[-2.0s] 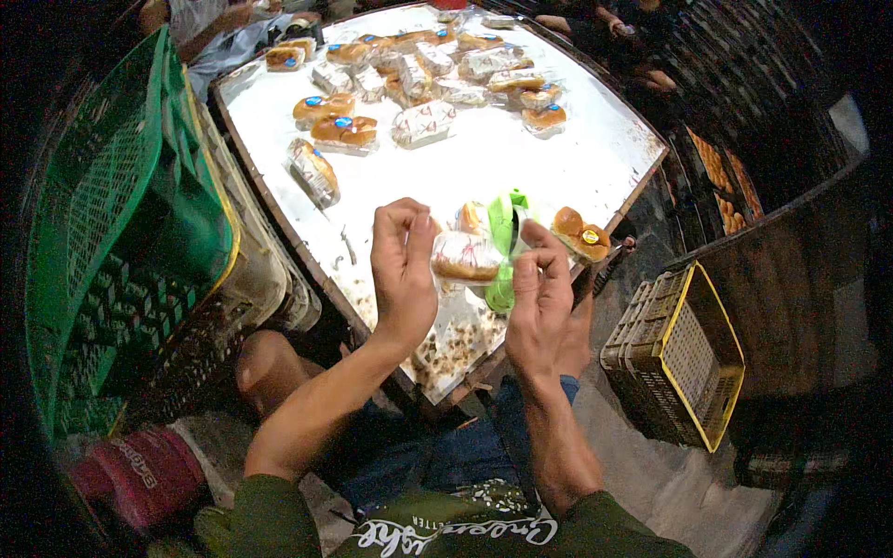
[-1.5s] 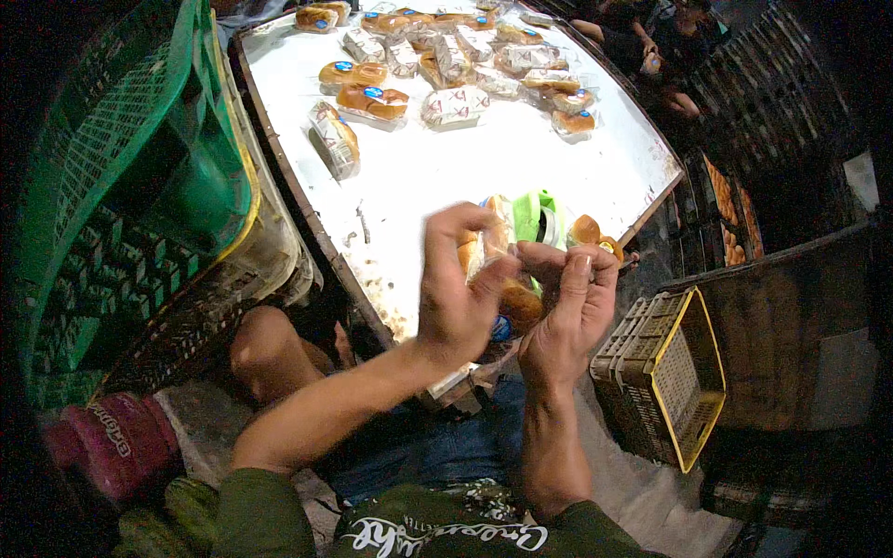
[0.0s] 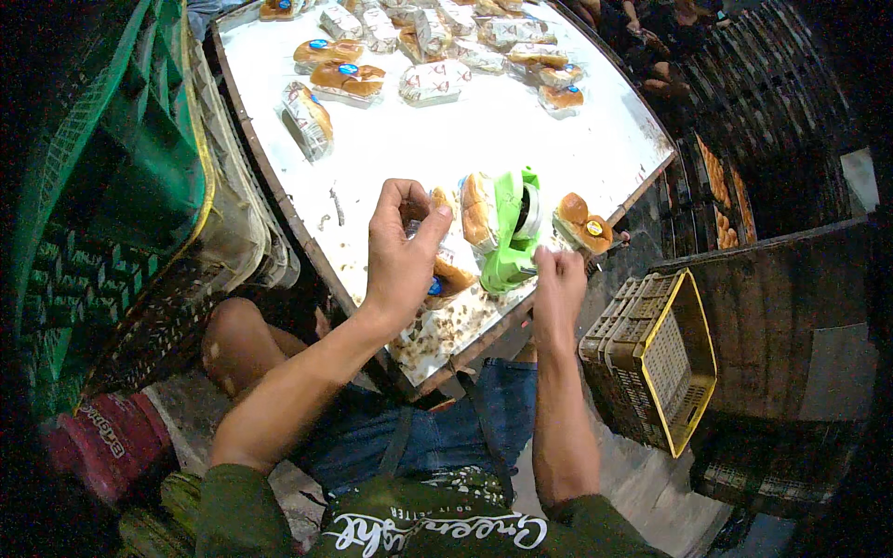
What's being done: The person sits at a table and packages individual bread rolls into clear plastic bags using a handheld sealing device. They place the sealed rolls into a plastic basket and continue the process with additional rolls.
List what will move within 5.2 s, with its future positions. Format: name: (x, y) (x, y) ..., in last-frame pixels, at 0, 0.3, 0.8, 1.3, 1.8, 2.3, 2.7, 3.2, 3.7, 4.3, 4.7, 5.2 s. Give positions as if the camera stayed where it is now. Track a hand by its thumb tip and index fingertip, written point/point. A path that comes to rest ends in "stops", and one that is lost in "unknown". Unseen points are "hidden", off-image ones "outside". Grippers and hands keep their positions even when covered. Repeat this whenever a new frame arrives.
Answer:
bagged bread roll with blue sticker: (445, 273) (450, 264) (461, 268) (420, 222) (411, 220) stops
bagged bread roll with blue sticker: (434, 81) (434, 81) (434, 81) (434, 81) (441, 77) (454, 180) (505, 254) (487, 293) (459, 305) (449, 259) (444, 265) (456, 263)
left hand: (448, 210)/(433, 206) (434, 208)/(422, 208) (455, 218)/(441, 214) (435, 169)/(412, 156) (382, 148)/(372, 159) (441, 158)/(419, 170) (478, 196)/(463, 196) (497, 225)/(485, 222) (487, 215)/(472, 212) (445, 213)/(423, 198) (441, 209)/(423, 200) (449, 215)/(436, 209)
right hand: (543, 251)/(541, 262) (481, 267)/(469, 266) (471, 259)/(489, 235) (448, 255)/(453, 227) (434, 90)/(425, 70) (491, 177)/(497, 158) (561, 223)/(552, 218) (545, 213)/(544, 198) (488, 245)/(502, 222) (539, 242)/(558, 229) (537, 269)/(537, 281) (473, 241)/(480, 226)

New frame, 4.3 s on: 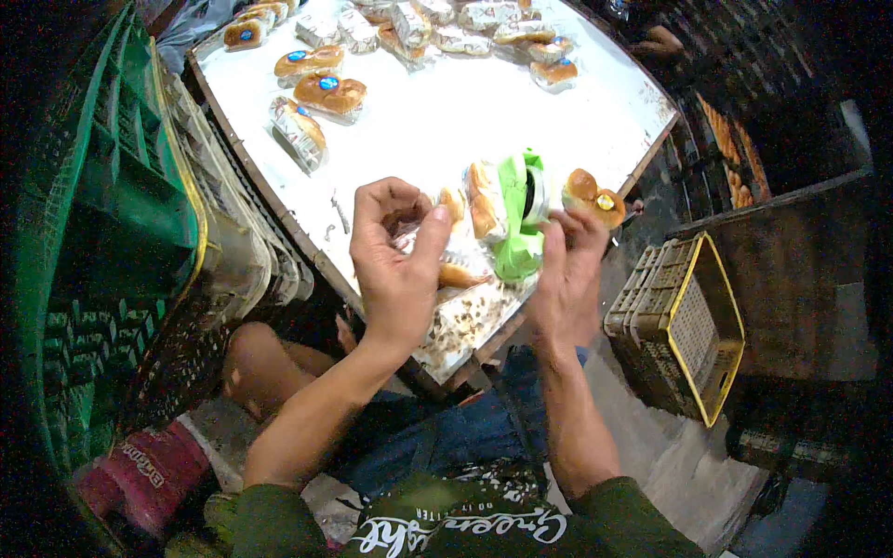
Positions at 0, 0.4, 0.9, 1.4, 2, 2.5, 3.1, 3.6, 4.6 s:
bagged bread roll with blue sticker: (455, 259) (452, 265) (463, 263) (432, 236) (382, 243) stops
bagged bread roll with blue sticker: (329, 95) (329, 95) (329, 95) (329, 95) (338, 79) (492, 209) (468, 273) (492, 275) (482, 310)
left hand: (444, 212)/(420, 199) (441, 207)/(422, 200) (449, 213)/(435, 208) (468, 210)/(442, 176) (390, 157)/(314, 130) (371, 133)/(416, 161) (470, 228)/(444, 228) (448, 173)/(445, 198) (507, 222)/(488, 225)
right hand: (549, 226)/(567, 211) (551, 253)/(552, 264) (478, 237)/(484, 219) (437, 257)/(433, 227) (355, 71)/(358, 78) (489, 231)/(547, 181) (525, 266)/(529, 272) (570, 218)/(556, 221) (509, 245)/(518, 219)

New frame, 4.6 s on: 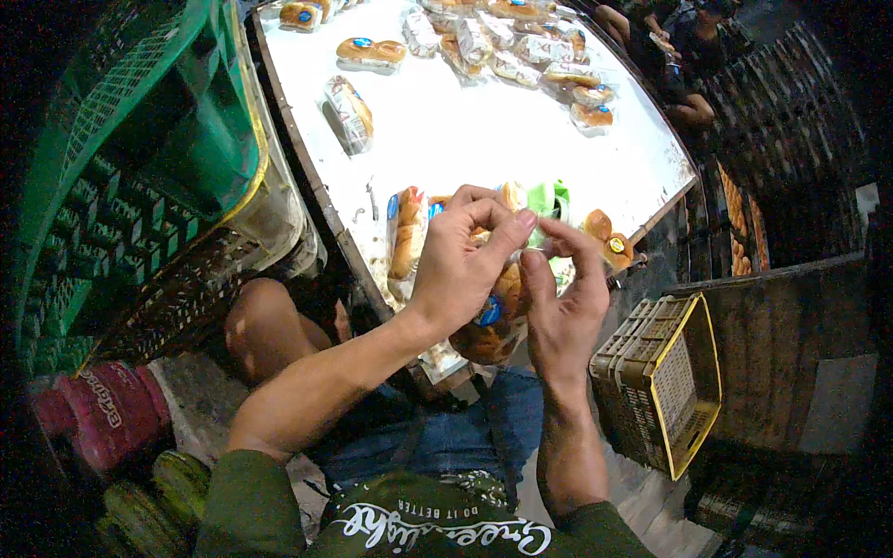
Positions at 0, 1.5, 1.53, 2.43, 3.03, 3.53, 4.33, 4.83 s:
bagged bread roll with blue sticker: (495, 310) (497, 314) (487, 315) (375, 236) stops
bagged bread roll with blue sticker: (349, 113) (349, 113) (349, 113) (353, 90) (520, 257) (548, 302) (543, 261) (510, 291)
left hand: (534, 233)/(514, 234) (507, 258)/(500, 236) (493, 234)/(486, 218) (282, 134)/(312, 141) (489, 176)/(491, 193) (504, 192)/(494, 208) (510, 201)/(519, 220) (515, 210)/(502, 223)
right hand: (530, 254)/(543, 233) (505, 280)/(479, 271) (495, 273)/(470, 262) (367, 118)/(381, 95) (498, 252)/(542, 209) (573, 291)/(561, 288) (570, 222)/(584, 199) (523, 243)/(543, 224)

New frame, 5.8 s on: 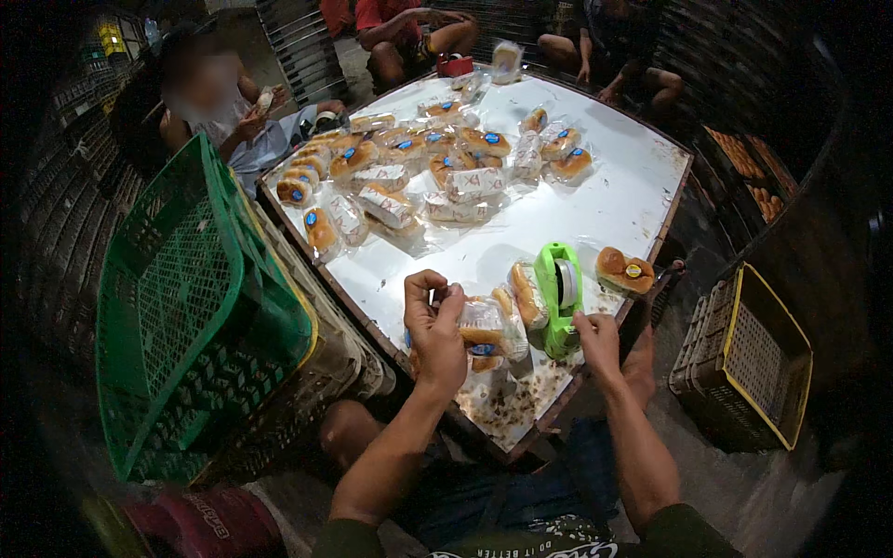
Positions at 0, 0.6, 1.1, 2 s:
bagged bread roll with blue sticker: (483, 332) (475, 340) (528, 390) (579, 376)
left hand: (454, 293)/(440, 288) (449, 289)/(438, 287) (528, 346)/(524, 340) (560, 347)/(551, 343)
right hand: (575, 314)/(577, 324) (554, 346)/(548, 355) (580, 372)/(572, 377) (604, 392)/(620, 367)

